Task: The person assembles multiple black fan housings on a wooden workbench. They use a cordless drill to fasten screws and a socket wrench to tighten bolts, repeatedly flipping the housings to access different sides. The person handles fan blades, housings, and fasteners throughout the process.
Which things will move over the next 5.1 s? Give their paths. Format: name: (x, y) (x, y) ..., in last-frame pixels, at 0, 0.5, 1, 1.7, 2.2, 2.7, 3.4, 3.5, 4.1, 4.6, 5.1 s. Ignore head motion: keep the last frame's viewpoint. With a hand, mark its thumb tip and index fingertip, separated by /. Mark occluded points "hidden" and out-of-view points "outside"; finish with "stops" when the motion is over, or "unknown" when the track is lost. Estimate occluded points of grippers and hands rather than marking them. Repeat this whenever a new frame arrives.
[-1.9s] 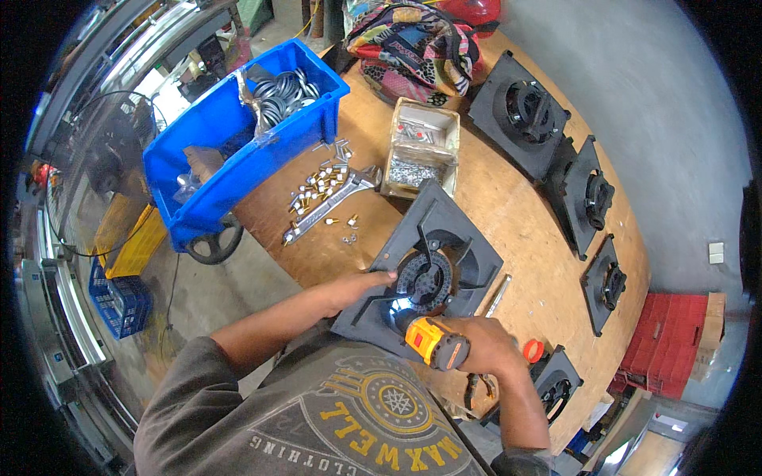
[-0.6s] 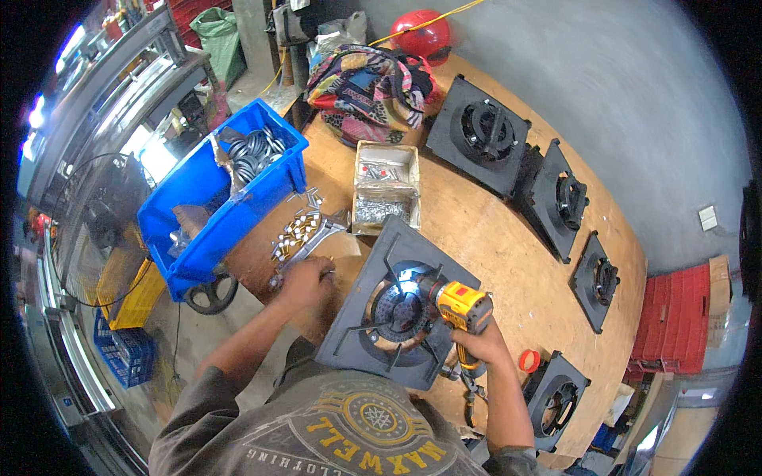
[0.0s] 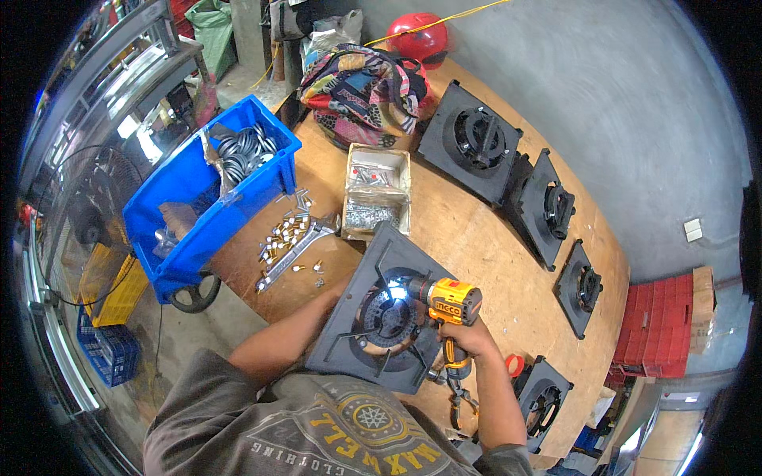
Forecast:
black square burner housing: (387, 313) (386, 313) (386, 312) (385, 311) (386, 310) (388, 311) (387, 309) (387, 309) (390, 316) (396, 330) (399, 333)
yellow cordless drill: (451, 308) (452, 308) (451, 307) (449, 305) (444, 294) (447, 305) (457, 372) (457, 373) (451, 384) (411, 433) (391, 434)
left hand: (393, 296)/(406, 292) (392, 287)/(406, 290) (391, 280)/(406, 289) (386, 264)/(404, 284) (390, 261)/(387, 271) (364, 246)/(355, 250) (304, 276)/(306, 272) (312, 280)/(310, 275) (381, 272)/(379, 263) (450, 298)/(453, 292) (453, 328)/(458, 323)
right hand: (440, 332)/(436, 314) (440, 331)/(435, 312) (440, 329)/(435, 308) (439, 326)/(439, 304) (454, 313)/(450, 293) (452, 328)/(451, 308) (439, 388)/(452, 368) (437, 387)/(451, 368) (429, 388)/(442, 375) (385, 428)/(405, 424) (361, 437)/(386, 423)

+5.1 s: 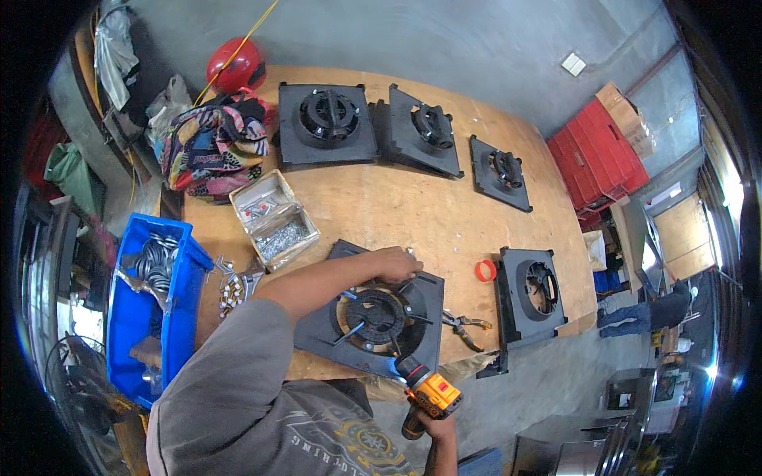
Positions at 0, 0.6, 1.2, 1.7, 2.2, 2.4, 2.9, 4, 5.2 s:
yellow cordless drill: (430, 394) (433, 353) (426, 349) (418, 344) (416, 335) (415, 333) (410, 333) (406, 333) (399, 343)
left hand: (411, 279)/(412, 271) (326, 384)/(327, 386) (377, 347)/(387, 347) (375, 343)/(387, 342) (373, 347)/(386, 346) (373, 347)/(386, 346) (373, 348)/(386, 347) (372, 355)/(387, 355) (378, 366)/(393, 363)
right hand: (410, 413)/(419, 388) (419, 377)/(417, 360) (418, 373)/(414, 357) (409, 367)/(411, 350) (411, 360)/(414, 342) (412, 359)/(416, 341) (417, 356)/(419, 337) (416, 358)/(419, 337) (407, 364)/(417, 345)

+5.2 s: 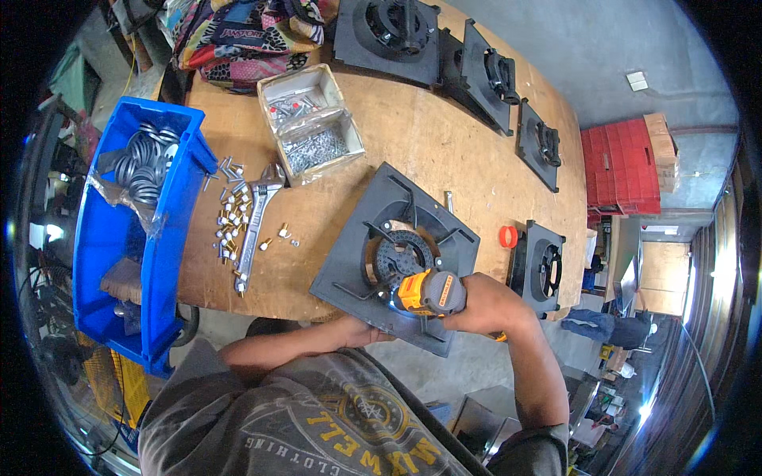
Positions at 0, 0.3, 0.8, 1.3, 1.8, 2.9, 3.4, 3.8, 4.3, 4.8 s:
black square burner housing: (399, 258) (400, 252) (401, 254) (389, 251) (380, 249) (409, 231) (400, 242) (404, 241) (426, 243) (430, 246)
yellow cordless drill: (432, 295) (440, 288) (458, 289) (493, 223) (478, 210) stops
chrome socket wrench: (450, 202) (450, 202) (450, 202) (450, 202) (450, 202) (515, 208) (451, 221) (483, 188) (470, 197) (471, 220)
left hand: (389, 309)/(403, 308) (389, 298)/(402, 299) (385, 290)/(398, 291) (367, 288)/(377, 285) (350, 312)/(337, 288) (412, 208)/(393, 196) (424, 217)/(403, 191) (424, 221)/(404, 197) (448, 229)/(433, 173) (452, 221)/(449, 173)
right hand: (445, 324)/(451, 301) (455, 319)/(459, 298) (462, 319)/(460, 297) (490, 237)/(499, 225) (471, 240)/(479, 227) (504, 247)/(506, 229) (459, 255)/(475, 241) (476, 220)/(467, 219) (470, 210)/(465, 207) (473, 257)/(473, 240)

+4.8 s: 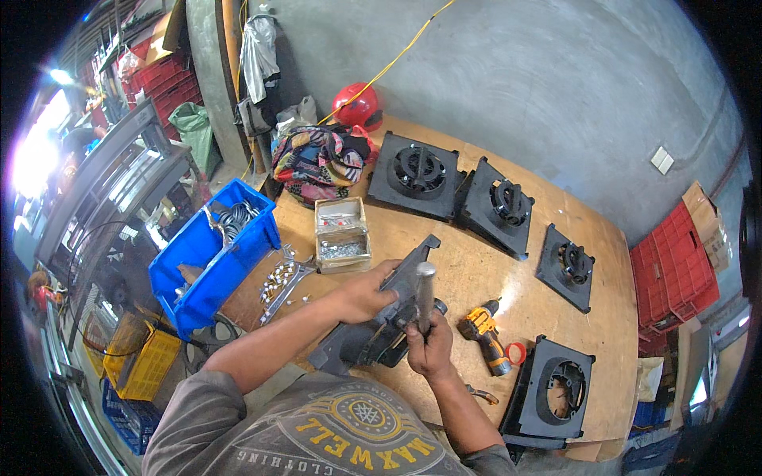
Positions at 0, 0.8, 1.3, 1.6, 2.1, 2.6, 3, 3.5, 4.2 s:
chrome socket wrench: (424, 305) (454, 282) (454, 283) (429, 291) (457, 282) (353, 374) (392, 358) (453, 279) (418, 320)
left hand: (397, 296)/(404, 264) (389, 295)/(399, 263) (388, 295)/(399, 262) (389, 295)/(400, 264) (386, 295)/(396, 264) (380, 288)/(390, 258) (380, 294)/(392, 261) (387, 293)/(396, 263) (390, 288)/(396, 261)
right hand: (408, 324)/(416, 315) (431, 301)/(431, 306) (428, 301)/(430, 303) (414, 314)/(422, 312) (439, 298)/(433, 304) (378, 355)/(388, 350) (386, 323)/(406, 334) (416, 296)/(426, 299) (383, 325)/(401, 323)

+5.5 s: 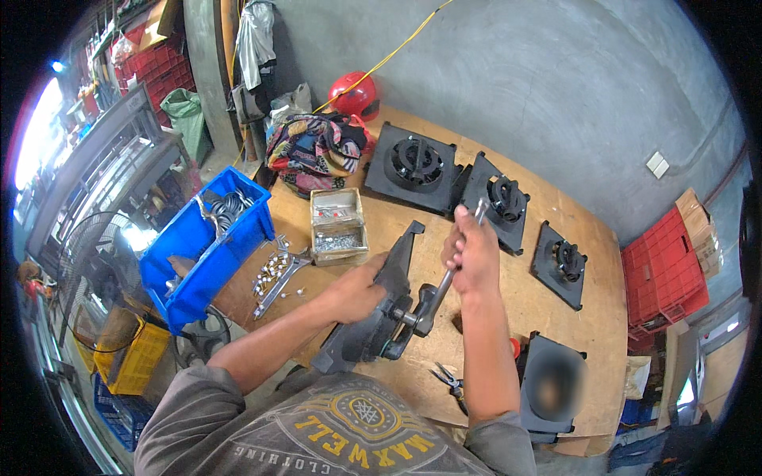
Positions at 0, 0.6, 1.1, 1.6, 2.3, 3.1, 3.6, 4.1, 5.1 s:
black square burner housing: (375, 309) (364, 307) (339, 296) (335, 305) (339, 308) (361, 326) (381, 339) (392, 340) (408, 349)
chrome socket wrench: (448, 280) (467, 355) (420, 394) (424, 388) (385, 371) (405, 371) (405, 410) (409, 399) (413, 406)
left hand: (382, 288)/(388, 253) (375, 294)/(371, 267) (316, 301)/(337, 304) (337, 310)/(351, 323) (337, 341)/(339, 351) (348, 360)/(364, 365) (357, 351)/(373, 368) (371, 350)/(385, 364) (406, 271)/(403, 228)
right hand: (462, 210)/(463, 228) (466, 343)/(465, 350) (414, 414)/(414, 401) (415, 381)/(426, 372) (375, 369)/(382, 363) (412, 360)/(405, 362) (425, 359)/(413, 369) (426, 364)/(416, 370) (433, 364)/(426, 372)

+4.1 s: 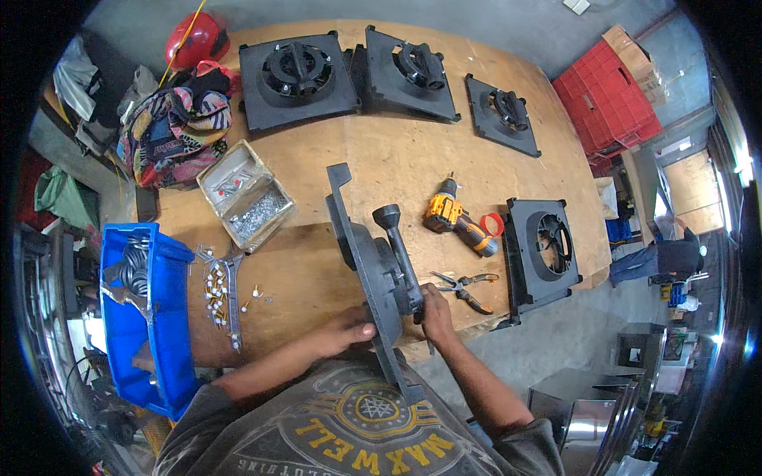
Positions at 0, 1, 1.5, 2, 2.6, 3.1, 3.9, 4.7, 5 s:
black square burner housing: (375, 281) (395, 281) (388, 285) (346, 280) (358, 288) (371, 290) (308, 296) (302, 294) (314, 287)
chrome socket wrench: (426, 331) (435, 337) (426, 330) (415, 352) (439, 346) (441, 341) (412, 344) (405, 339) (411, 335)
left hand: (372, 328)/(388, 319) (361, 229)/(327, 174) (375, 192)/(379, 168) (355, 182)/(362, 161) (327, 197)/(327, 174) (342, 199)/(335, 170) (375, 321)/(404, 301) (379, 319)/(405, 303) (400, 310)/(416, 282)
right hand: (423, 288)/(416, 297) (431, 286)/(427, 295) (422, 297)/(413, 301) (407, 303)/(404, 303) (410, 293)/(409, 300) (413, 289)/(408, 302) (404, 297)/(387, 290) (419, 371)/(417, 354) (422, 369)/(421, 351)

